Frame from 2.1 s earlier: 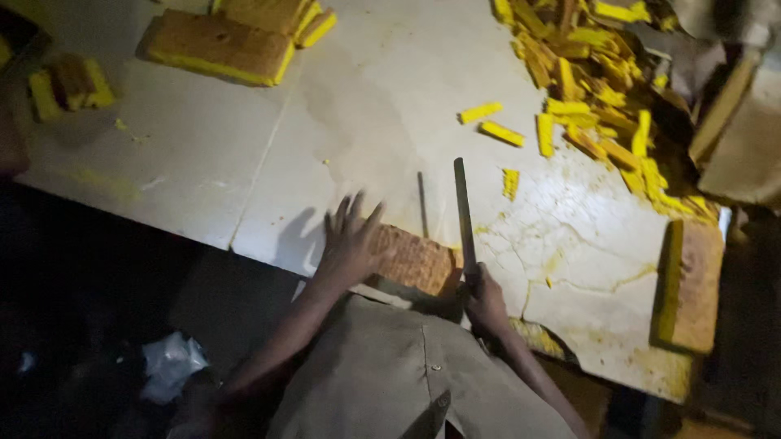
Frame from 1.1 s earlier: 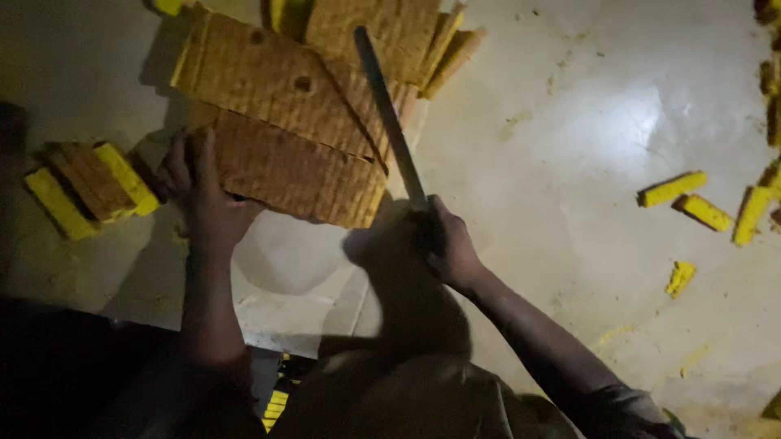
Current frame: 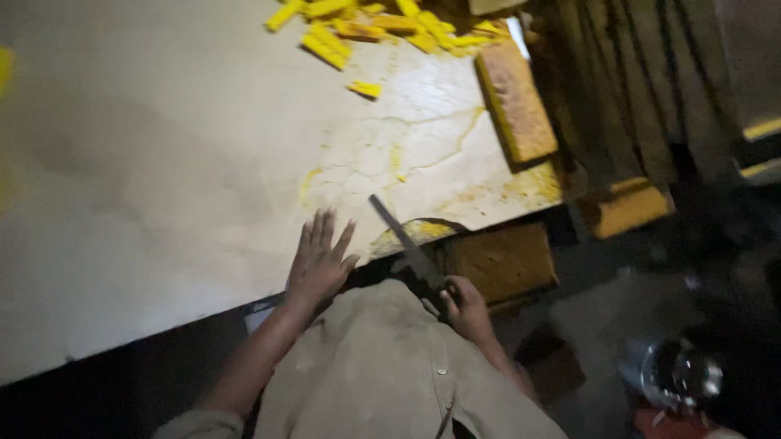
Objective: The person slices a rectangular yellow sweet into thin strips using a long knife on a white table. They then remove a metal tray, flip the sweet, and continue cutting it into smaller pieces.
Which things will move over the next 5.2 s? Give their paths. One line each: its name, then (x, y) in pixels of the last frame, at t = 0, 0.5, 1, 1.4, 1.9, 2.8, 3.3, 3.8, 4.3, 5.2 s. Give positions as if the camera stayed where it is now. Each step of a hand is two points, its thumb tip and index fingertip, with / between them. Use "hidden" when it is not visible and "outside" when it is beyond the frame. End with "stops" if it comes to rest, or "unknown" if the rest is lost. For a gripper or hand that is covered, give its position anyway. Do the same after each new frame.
long knife with black handle: (415, 256) (509, 256) (541, 256) (513, 186) (401, 254) (322, 208) (336, 246) (364, 273) (309, 220) (343, 268)
rectangular brown-topped yellow cake block: (516, 102) (516, 102) (477, 120) (397, 147) (254, 249) (243, 258) stops
left hand: (357, 255)/(351, 219) (457, 107)/(451, 77) (517, 145)/(527, 119) (415, 172)/(411, 114) (311, 265)/(297, 200) (312, 237)/(300, 213) (313, 239)/(298, 207) (305, 230)/(295, 208) (306, 235)/(290, 205) (301, 238)/(285, 205)
right hand: (445, 293)/(450, 280) (517, 298)/(528, 294) (532, 296)/(544, 298) (519, 233)/(527, 227) (425, 301)/(427, 275) (347, 263)/(352, 258) (343, 297)/(358, 290) (377, 328)/(380, 307) (320, 286)/(330, 254) (360, 326)/(362, 301)

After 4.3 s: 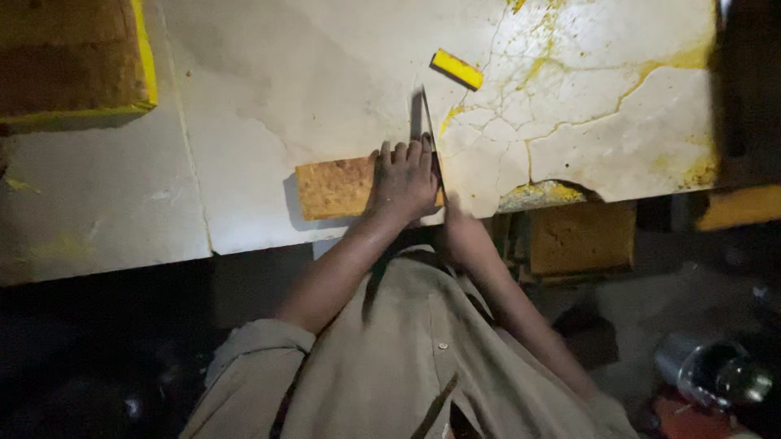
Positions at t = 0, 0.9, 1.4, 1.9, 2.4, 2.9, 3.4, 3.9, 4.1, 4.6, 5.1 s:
long knife with black handle: (437, 159) (448, 216) (433, 185) (420, 140) (425, 171) (433, 220) (415, 184) (399, 136) (418, 208) (388, 134) (404, 161)
left hand: (432, 175)/(422, 139) (428, 178)/(417, 138) (422, 179)/(410, 137) (414, 171)/(403, 132) (414, 179)/(403, 141) (410, 180)/(396, 140) (404, 180)/(391, 141) (398, 172)/(386, 141) (398, 176)/(386, 138) (382, 181)/(380, 146) (392, 171)/(378, 132)
right hand: (437, 232)/(452, 200) (457, 278)/(461, 252) (437, 263)/(455, 221) (423, 212)/(438, 181) (438, 243)/(444, 207) (439, 269)/(452, 277) (419, 252)/(434, 212) (405, 213)/(417, 178) (426, 266)/(434, 236) (393, 219)/(413, 180) (409, 236)/(424, 198)

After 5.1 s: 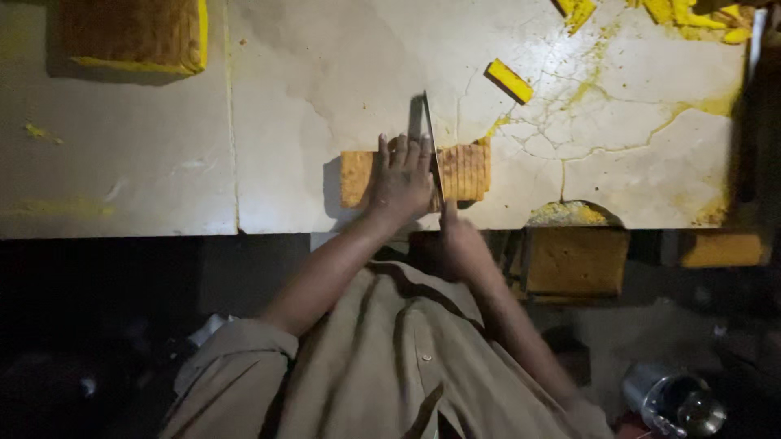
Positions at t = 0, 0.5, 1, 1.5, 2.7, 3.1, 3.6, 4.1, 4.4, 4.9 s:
long knife with black handle: (437, 165) (437, 211) (437, 213) (419, 135) (415, 155) (427, 220) (402, 146) (404, 167) (404, 164) (397, 154)
left hand: (431, 173)/(423, 133) (428, 178)/(419, 137) (421, 177)/(414, 139) (411, 188)/(405, 139) (409, 173)/(402, 132) (407, 175)/(398, 138) (396, 167)/(388, 135) stops
right hand: (432, 239)/(452, 204) (442, 262)/(444, 271) (438, 284)/(452, 250) (411, 216)/(423, 186) (407, 234)/(430, 193) (429, 278)/(436, 270) (393, 218)/(404, 185) (404, 235)/(415, 204) (406, 234)/(415, 207) (389, 225)/(403, 199)

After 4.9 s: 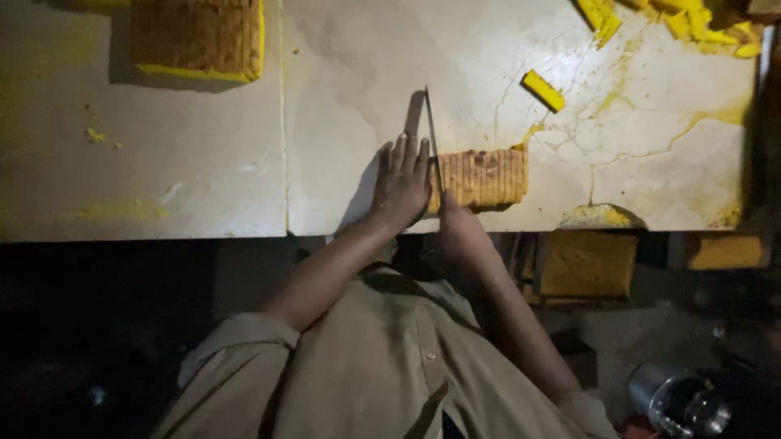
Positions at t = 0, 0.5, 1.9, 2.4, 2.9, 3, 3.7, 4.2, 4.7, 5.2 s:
long knife with black handle: (436, 159) (431, 203) (420, 195) (432, 229) (408, 142) (421, 211) (411, 193) (410, 147) (398, 157) (398, 184)
left hand: (431, 175)/(426, 138) (426, 184)/(421, 144) (414, 177)/(409, 139) (414, 181)/(405, 141) (407, 175)/(403, 136) (406, 180)/(401, 141) (401, 179)/(396, 139) (394, 172)/(382, 137) (392, 178)/(387, 141) (389, 180)/(380, 143)
right hand: (427, 228)/(440, 202) (449, 249)/(441, 277) (428, 250)/(437, 252) (445, 268)/(437, 290) (405, 224)/(419, 195) (418, 267)/(430, 241) (412, 267)/(431, 223) (404, 226)/(419, 195) (389, 239)/(408, 207) (392, 240)/(399, 233)

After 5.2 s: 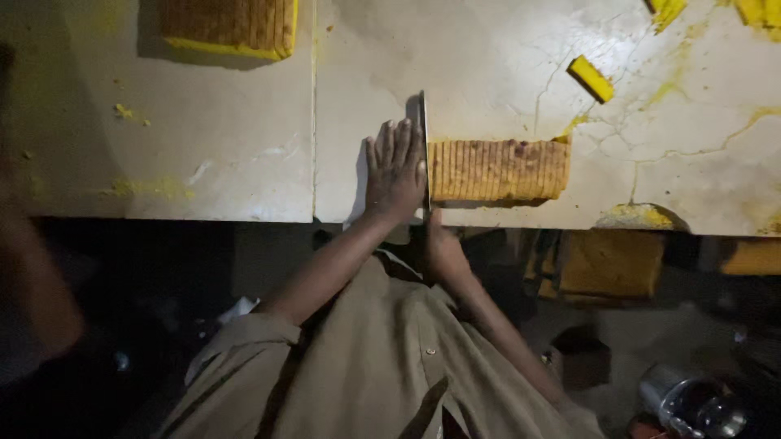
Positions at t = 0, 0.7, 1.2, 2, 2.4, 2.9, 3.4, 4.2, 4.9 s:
long knife with black handle: (427, 171) (567, 170) (581, 120) (325, 41) (490, 62) (506, 206) outside (721, 100) (737, 123)
rectangular brown-topped yellow cake block: (494, 169) (485, 168) (485, 168) (230, 94) (208, 80) (192, 95) stops
yellow cake end strip with brown edge: (591, 79) (581, 74) (643, 50) (643, 50) (643, 50) (643, 50) hidden hidden hidden
thin yellow-orange cake end slice: hidden (385, 161) (358, 159) (404, 17) outside outside hidden hidden hidden
left hand: (420, 167)/(413, 127) (387, 153)/(378, 153) (382, 171)/(364, 179) (199, 130)/(127, 74) (251, 73)/(201, 11) (464, 140)/(463, 91) (491, 160)/(476, 82) (487, 152)/(475, 71) (598, 222)/(625, 176)
right hand: (418, 229)/(425, 222) (544, 232)/(556, 215) (573, 177)/(576, 168) (357, 120)/(354, 106) (508, 121)/(513, 109) (552, 234)/(547, 216) outside (712, 151)/(723, 146) (533, 332)/(538, 333)

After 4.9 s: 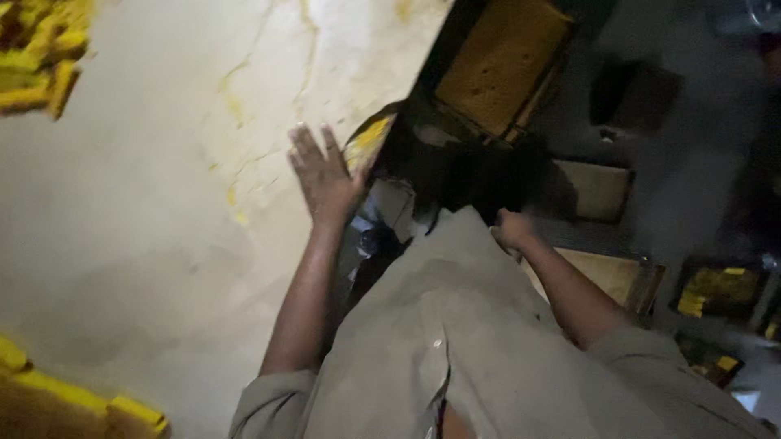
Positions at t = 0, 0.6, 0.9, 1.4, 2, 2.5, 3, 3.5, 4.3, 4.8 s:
metal tray of yellow cake: hidden hidden hidden (616, 66) (389, 230) (215, 241) (219, 246) (219, 246) (225, 239) (240, 219)
long metal spatula with dark handle: outside outside outside outside outside outside outside (164, 75) (123, 170) (106, 25)
left hand: (364, 164)/(320, 125) (348, 174)/(311, 141) (343, 176)/(294, 149) (349, 168)/(310, 134) (272, 432)/(181, 360) (302, 267)/(280, 264) (306, 229)/(295, 231) (161, 304)/(114, 319) (157, 301)/(148, 305) (182, 286)/(169, 289)
right hand: (488, 229)/(498, 216) (473, 112)/(475, 117) (437, 85)/(445, 89) (576, 42)/(597, 52) (469, 65)/(480, 38) outside outside (190, 105)/(222, 118) (119, 255)/(113, 268) (161, 115)/(166, 102)

